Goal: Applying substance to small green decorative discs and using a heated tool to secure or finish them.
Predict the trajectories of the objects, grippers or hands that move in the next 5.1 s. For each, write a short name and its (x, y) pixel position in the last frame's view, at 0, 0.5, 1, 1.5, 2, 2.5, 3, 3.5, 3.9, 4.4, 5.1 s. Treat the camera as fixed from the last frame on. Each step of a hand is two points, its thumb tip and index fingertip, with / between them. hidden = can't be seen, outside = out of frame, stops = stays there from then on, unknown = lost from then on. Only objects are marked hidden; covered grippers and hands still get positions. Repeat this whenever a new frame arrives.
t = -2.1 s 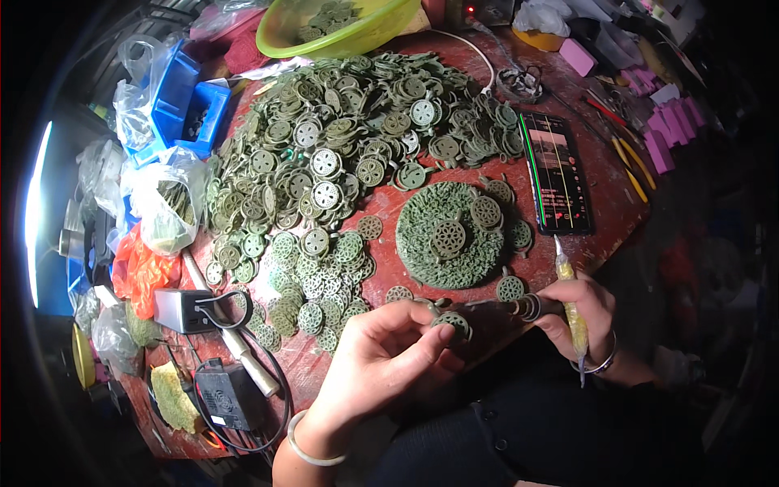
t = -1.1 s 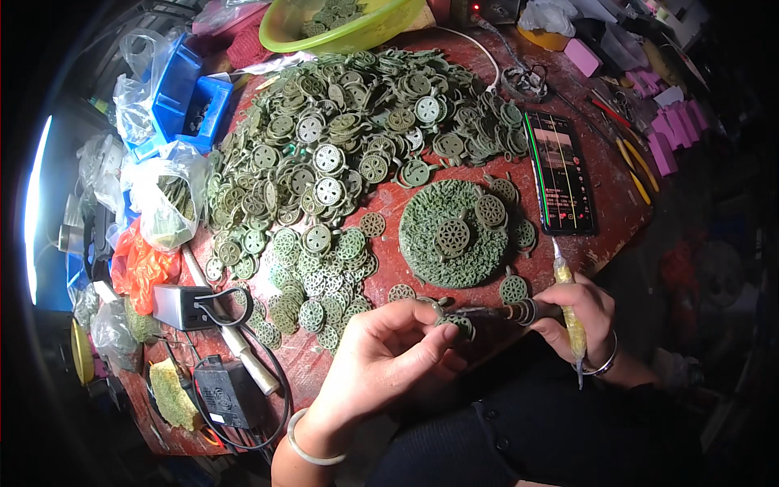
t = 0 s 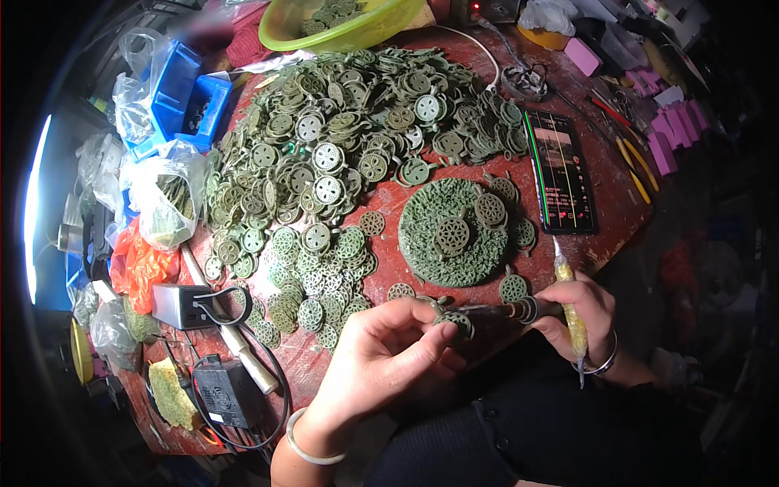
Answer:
soldering iron: (526, 310) (526, 310) (567, 299) (560, 309) (554, 308) (563, 306) (549, 280) (556, 292) (531, 300) stops
yellow-wrapped carving tool: (571, 306) (569, 305) (614, 286) (633, 299) (626, 299) (635, 296) (597, 289) (600, 293) (575, 299) stops
green lattice disc pendant: (454, 325) (454, 325) (454, 324) (451, 324) (449, 324) (450, 324) (447, 318) (432, 302) stops
left hand: (445, 329)/(446, 330) (445, 330)/(446, 332) (446, 332)/(445, 330) (447, 335)/(443, 329) (447, 333)/(444, 332) (448, 336)/(443, 329) (439, 324)/(442, 323) (425, 314)/(427, 307) stops
right hand: (526, 321)/(545, 295) (526, 322)/(545, 296) (568, 315)/(585, 273) (578, 317)/(600, 285) (573, 327)/(593, 284) (577, 326)/(604, 282) (554, 292)/(575, 270) (553, 306)/(576, 279) (532, 313)/(551, 288) stops

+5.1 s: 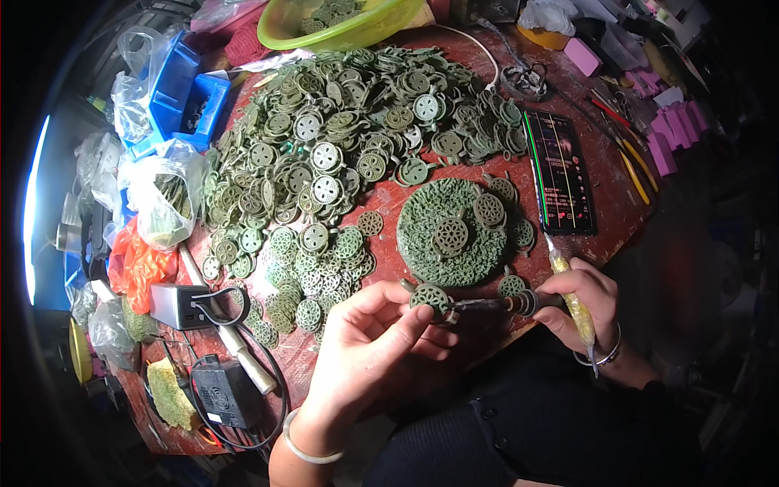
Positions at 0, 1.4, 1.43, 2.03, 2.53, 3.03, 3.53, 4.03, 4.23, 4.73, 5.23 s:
soldering iron: (526, 303) (538, 292) (538, 292) (521, 294) (515, 295) (532, 308) (488, 324) (537, 273) stops
yellow-wrapped carving tool: (572, 300) (580, 293) (580, 293) (569, 306) (563, 309) (579, 315) (542, 312) (581, 290) stops
green lattice disc pendant: (431, 302) (457, 325) (459, 332) (453, 335) (448, 337) hidden hidden hidden hidden hidden hidden
green lattice disc pendant: (512, 289) (512, 289) (512, 289) (512, 289) (512, 289) (512, 289) (444, 315) stops
left hand: (425, 311)/(422, 307) (444, 338)/(447, 333) (448, 346)/(451, 341) (446, 346)/(433, 341) (442, 351)/(429, 364) (444, 332)/(453, 317) (431, 322)/(437, 320) (437, 321)/(438, 321) stops
right hand: (527, 318)/(548, 289) (535, 310)/(554, 283) (536, 308)/(555, 283) (520, 324)/(547, 289) (532, 312)/(545, 287) (525, 325)/(544, 294) (490, 339)/(510, 305) (539, 286)/(563, 269) stops

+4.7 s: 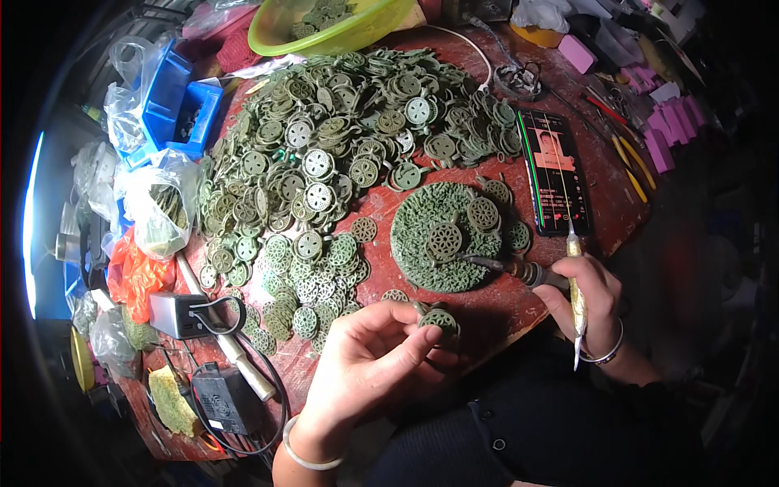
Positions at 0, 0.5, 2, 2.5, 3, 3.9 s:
soldering iron: (531, 274) (533, 274) (514, 310) (515, 309) (515, 309) (536, 280)
yellow-wrapped carving tool: (577, 292) (579, 293) (562, 308) (563, 308) (563, 308) (582, 293)
right hand: (535, 287)/(559, 272) (536, 288)/(559, 274) (515, 324)/(537, 296) (516, 323)/(537, 296) (516, 324)/(538, 296) (541, 292)/(562, 277)

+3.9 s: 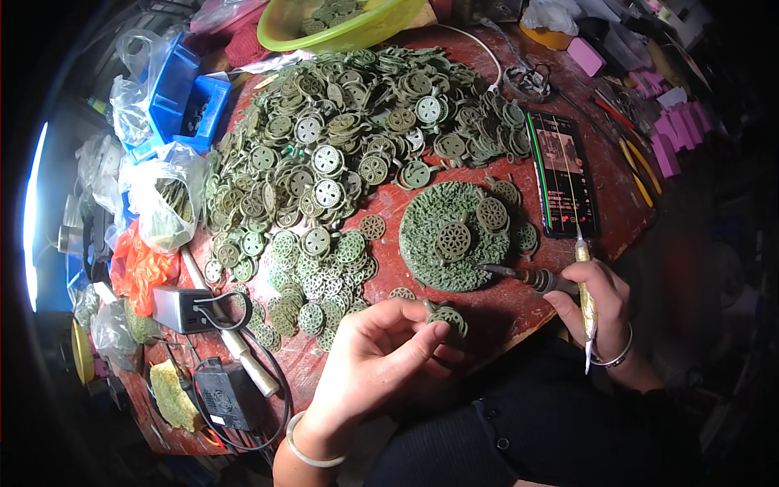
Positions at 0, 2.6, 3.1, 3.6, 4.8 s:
soldering iron: (542, 281) (537, 284) (532, 308) stops
yellow-wrapped carving tool: (587, 296) (582, 299) (576, 306) stops
green lattice disc pendant: (447, 321) hidden (432, 304) stops
right hand: (546, 294)/(568, 280) (541, 297)/(564, 281) (530, 321)/(554, 297) stops

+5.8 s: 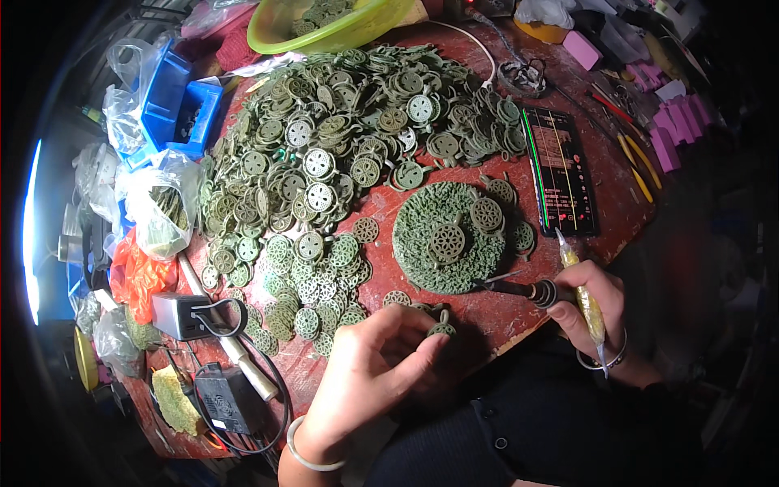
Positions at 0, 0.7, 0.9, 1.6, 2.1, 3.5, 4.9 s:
soldering iron: (544, 293) (475, 213) (435, 196) (410, 213) (413, 292) (523, 272) (508, 303)
yellow-wrapped carving tool: (585, 298) (548, 238) (516, 215) (496, 212) (513, 267) (572, 293) (558, 306)
olive-brown lattice disc pendant: (447, 242) (447, 242) (447, 242) (447, 242) (442, 316) (429, 313) (433, 312)
left hand: (441, 343)/(432, 330) (409, 317)/(397, 320) (414, 319)/(404, 325) (413, 314)/(409, 325) (416, 319)/(411, 306) (425, 321)/(416, 310) (424, 319)/(419, 308)
right hand: (543, 309)/(560, 288) (502, 234)/(514, 207) (484, 219)/(483, 190) (471, 227)/(459, 198) (476, 291)/(463, 264) (527, 291)/(548, 270) (513, 316)/(532, 290)

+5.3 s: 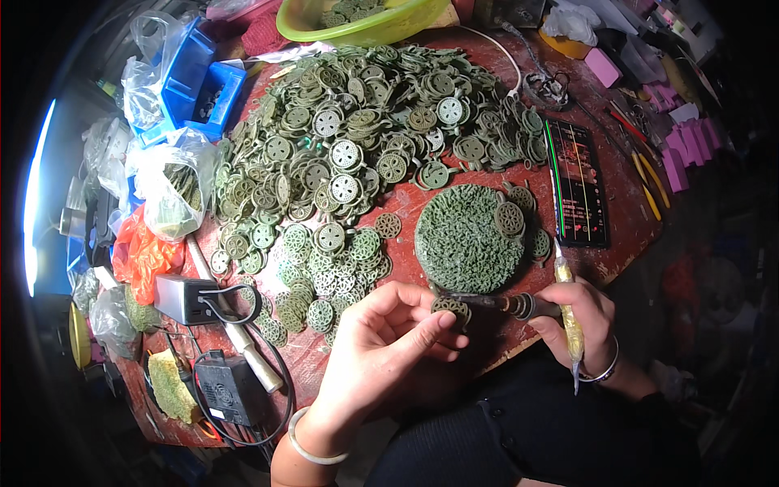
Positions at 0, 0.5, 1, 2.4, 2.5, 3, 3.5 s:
olive-brown lattice disc pendant: (450, 312) (450, 312) hidden (436, 296) stops

